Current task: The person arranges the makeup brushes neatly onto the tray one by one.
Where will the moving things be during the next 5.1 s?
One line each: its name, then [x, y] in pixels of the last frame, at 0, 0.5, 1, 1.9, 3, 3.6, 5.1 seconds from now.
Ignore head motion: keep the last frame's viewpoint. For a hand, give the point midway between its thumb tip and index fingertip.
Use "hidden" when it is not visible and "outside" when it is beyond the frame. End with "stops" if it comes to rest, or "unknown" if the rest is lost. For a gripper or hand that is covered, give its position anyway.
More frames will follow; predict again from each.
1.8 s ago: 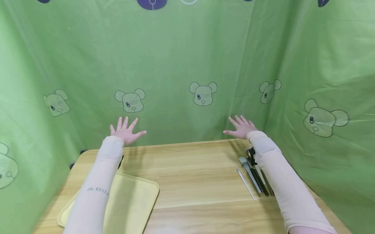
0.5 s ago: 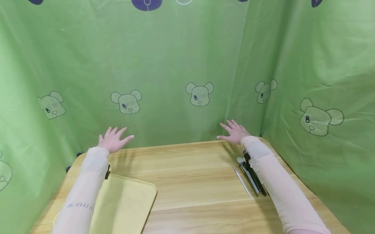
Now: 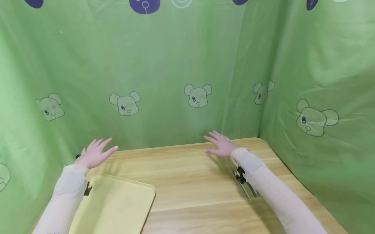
yellow tray: [104, 209] [104, 209] [104, 209] [107, 207] [131, 198] [150, 189] [187, 177]
left hand: [125, 142] [99, 166] [88, 179] [93, 188] [113, 189] [132, 186] [161, 176]
right hand: [214, 142] [190, 159] [172, 182] [160, 209] [182, 190] [198, 177] [228, 167]

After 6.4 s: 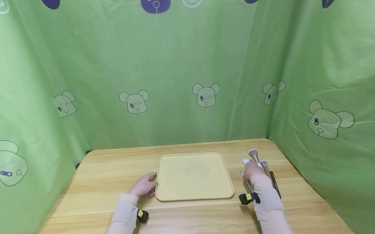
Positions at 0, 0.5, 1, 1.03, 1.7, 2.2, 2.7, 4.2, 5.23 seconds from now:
thin white makeup brush: [247, 183] [247, 182] [247, 181] [247, 181] [245, 168] [236, 161] [225, 166] [223, 175] [223, 176]

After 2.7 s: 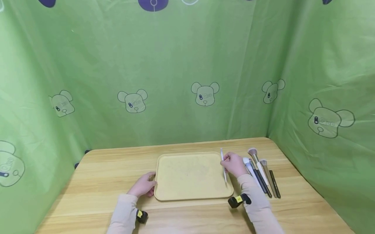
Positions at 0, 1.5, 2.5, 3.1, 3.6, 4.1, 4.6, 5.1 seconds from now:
thin white makeup brush: [224, 166] [222, 174] stops
right hand: [231, 161] [229, 170] [229, 170] [230, 170] [230, 170] [230, 170] [235, 165] [251, 167]

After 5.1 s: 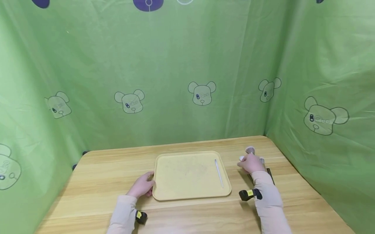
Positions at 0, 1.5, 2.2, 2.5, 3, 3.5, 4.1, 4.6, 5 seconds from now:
thin gold makeup brush: hidden hidden [242, 174] [240, 173] [238, 174] [238, 172] [237, 169] [234, 166] [227, 167]

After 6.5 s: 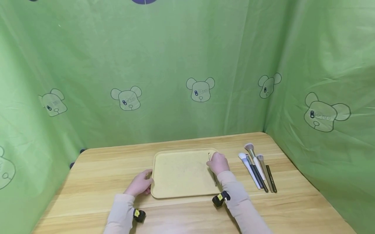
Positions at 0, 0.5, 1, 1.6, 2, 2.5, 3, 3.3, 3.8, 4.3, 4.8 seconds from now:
right hand: [220, 163] [220, 163] [219, 164] [220, 164] [220, 164] [220, 164] [222, 162] [225, 159] [236, 157] [248, 158] [254, 160]

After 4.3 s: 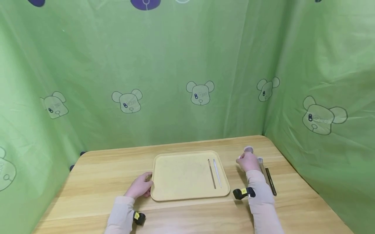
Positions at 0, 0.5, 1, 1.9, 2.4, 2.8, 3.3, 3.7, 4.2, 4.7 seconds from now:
pale blue makeup brush with white bristles: [249, 171] [249, 171] [247, 168] [245, 169] [245, 169] [245, 168] [243, 165] [240, 163] [229, 161] [217, 163]
right hand: [248, 161] [254, 162] [254, 162] [253, 163] [252, 163] [252, 164] [248, 156] [245, 157] [237, 155] [224, 157]

